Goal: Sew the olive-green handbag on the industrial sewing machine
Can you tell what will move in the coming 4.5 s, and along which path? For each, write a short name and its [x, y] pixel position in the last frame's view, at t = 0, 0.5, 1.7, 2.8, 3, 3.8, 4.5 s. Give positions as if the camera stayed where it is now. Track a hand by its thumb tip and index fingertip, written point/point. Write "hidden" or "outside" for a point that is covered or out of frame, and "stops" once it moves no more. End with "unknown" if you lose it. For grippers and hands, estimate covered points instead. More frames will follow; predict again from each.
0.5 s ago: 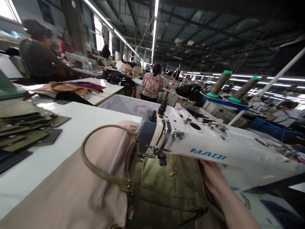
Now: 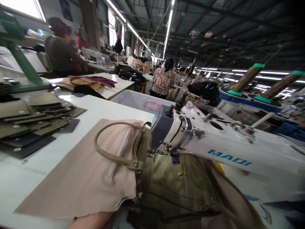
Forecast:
olive-green handbag with beige lining: [168, 174] [169, 173] [168, 172] [167, 172] [167, 170] [165, 171] [160, 161]

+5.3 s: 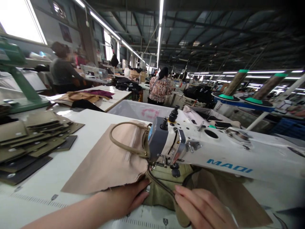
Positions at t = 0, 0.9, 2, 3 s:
olive-green handbag with beige lining: [164, 177] [164, 173] [161, 171] [158, 167]
left hand: [145, 193]/[152, 177] [145, 196]/[153, 178] [146, 205]/[153, 190] [146, 181]/[153, 173]
right hand: [187, 202]/[170, 194] [190, 174]/[190, 167] [163, 189]/[156, 177] [163, 171]/[159, 169]

